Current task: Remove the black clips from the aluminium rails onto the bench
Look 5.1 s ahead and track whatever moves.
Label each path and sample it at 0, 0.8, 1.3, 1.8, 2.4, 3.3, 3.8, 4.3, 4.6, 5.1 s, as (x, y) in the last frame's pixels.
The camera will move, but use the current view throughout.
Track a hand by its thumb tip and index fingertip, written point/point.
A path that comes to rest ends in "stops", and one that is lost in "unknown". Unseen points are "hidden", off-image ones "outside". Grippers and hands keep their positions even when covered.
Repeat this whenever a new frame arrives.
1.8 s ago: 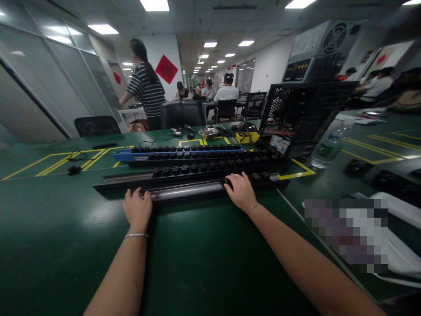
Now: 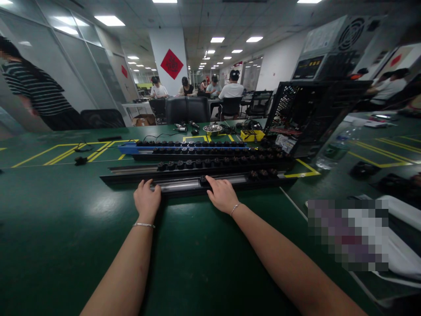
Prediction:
black clip: (204, 182) (196, 181) (198, 182) (194, 181) (181, 182) (156, 185) (139, 186) (106, 195) (85, 201) (71, 204)
left hand: (156, 185)/(152, 179) (198, 197)/(202, 181) (205, 197)/(206, 178) (201, 196)/(201, 181) (191, 195)/(189, 181) (168, 194)/(165, 183) (153, 194)/(151, 185) (122, 197)/(118, 191) (103, 200)/(97, 196) (98, 195)/(86, 193)
right hand: (209, 190)/(206, 177) (208, 191)/(200, 177) (208, 193)/(204, 176) (205, 194)/(207, 184) (206, 190)/(209, 187) stops

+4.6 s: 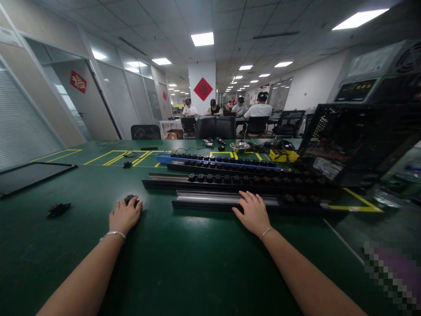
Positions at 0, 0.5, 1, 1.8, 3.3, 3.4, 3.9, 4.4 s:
black clip: (130, 199) (120, 200) stops
black clip: (289, 199) (289, 199) (287, 198) (271, 198) (248, 198) (246, 196) (236, 198) (231, 196)
left hand: (142, 201)/(137, 197) (139, 196)/(130, 193) (201, 200)/(198, 189) (198, 201)/(196, 192) (197, 200)/(195, 192) (197, 200)/(195, 192) (197, 200)/(195, 192) (244, 221)/(242, 201)
right hand: (234, 207)/(238, 206) (234, 208)/(237, 205) (283, 200)/(286, 191) (268, 199)/(268, 189) (258, 205)/(253, 200) (256, 206)/(251, 200) (245, 208)/(241, 199) (245, 211)/(237, 199)

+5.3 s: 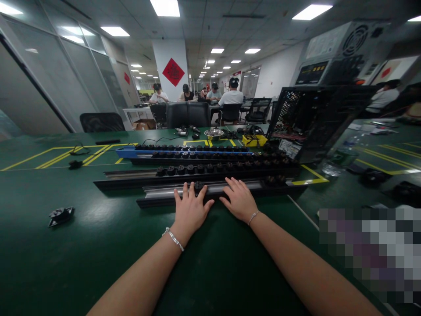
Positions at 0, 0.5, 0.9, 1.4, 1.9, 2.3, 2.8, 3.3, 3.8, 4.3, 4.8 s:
black clip: (199, 187) (195, 186) (191, 185) (188, 185) (175, 185) (156, 187) (141, 187) (90, 202) (83, 208) (87, 211) (87, 211)
left hand: (213, 201)/(206, 185) (208, 200)/(201, 184) (206, 199)/(197, 183) (203, 196)/(196, 182) (188, 194)/(181, 183) (168, 193)/(162, 184) (151, 188)/(148, 185) (107, 195)/(99, 196) (103, 197)/(89, 199) (184, 196)/(182, 182) (192, 203)/(191, 189)
right hand: (221, 197)/(223, 192) (223, 196)/(226, 192) (226, 194)/(228, 192) (226, 194)/(228, 192) (226, 193)/(228, 191) (226, 193)/(228, 192) (226, 193)/(228, 192) (226, 193)/(228, 191) (227, 194)/(229, 191) (259, 179)/(258, 173) (270, 181)/(274, 172)

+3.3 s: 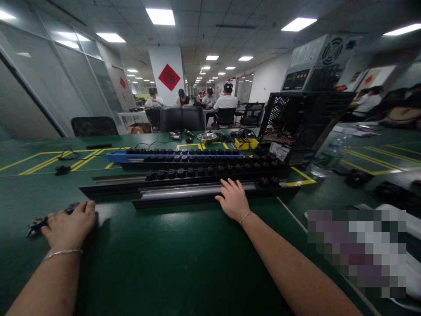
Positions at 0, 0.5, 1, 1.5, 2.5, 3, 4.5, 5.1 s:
black clip: (72, 209) (65, 215) (67, 218) stops
black clip: (264, 182) (264, 182) (263, 181) (262, 180) (253, 182) (249, 183) (223, 186) (222, 187)
left hand: (93, 201)/(85, 203) (88, 203)/(74, 206) (173, 200)/(171, 185) (181, 207)/(180, 193) (182, 205)/(178, 196) (182, 206)/(179, 196) (184, 209)/(191, 193) (234, 204)/(227, 185)
right hand: (217, 196)/(218, 194) (217, 197)/(219, 194) (249, 182)/(248, 175) (259, 183)/(263, 174) (250, 184)/(253, 175) (247, 184)/(251, 176) (230, 194)/(227, 190) (239, 192)/(232, 180)

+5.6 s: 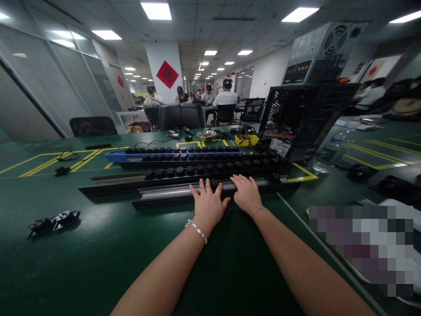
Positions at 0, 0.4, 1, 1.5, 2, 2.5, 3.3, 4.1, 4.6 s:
black clip: (213, 184) (203, 185) (183, 188) (163, 190) (148, 191) (144, 191) (139, 192) (124, 194) (85, 209)
left hand: (230, 198)/(221, 183) (218, 199)/(210, 185) (197, 200)/(191, 187) (177, 200)/(171, 189) (164, 199)/(157, 190) (159, 198)/(153, 190) (153, 195)/(149, 188) (137, 193)/(134, 190) (100, 200)/(98, 206)

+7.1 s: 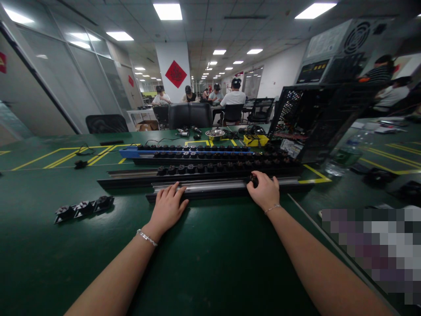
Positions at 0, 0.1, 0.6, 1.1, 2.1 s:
black clip: (254, 180) (253, 180) (243, 181) (237, 182) (223, 183)
right hand: (251, 182)/(252, 173) (250, 182)/(250, 173) (246, 186)/(243, 174) (242, 189)/(238, 177) (236, 195)/(227, 186)

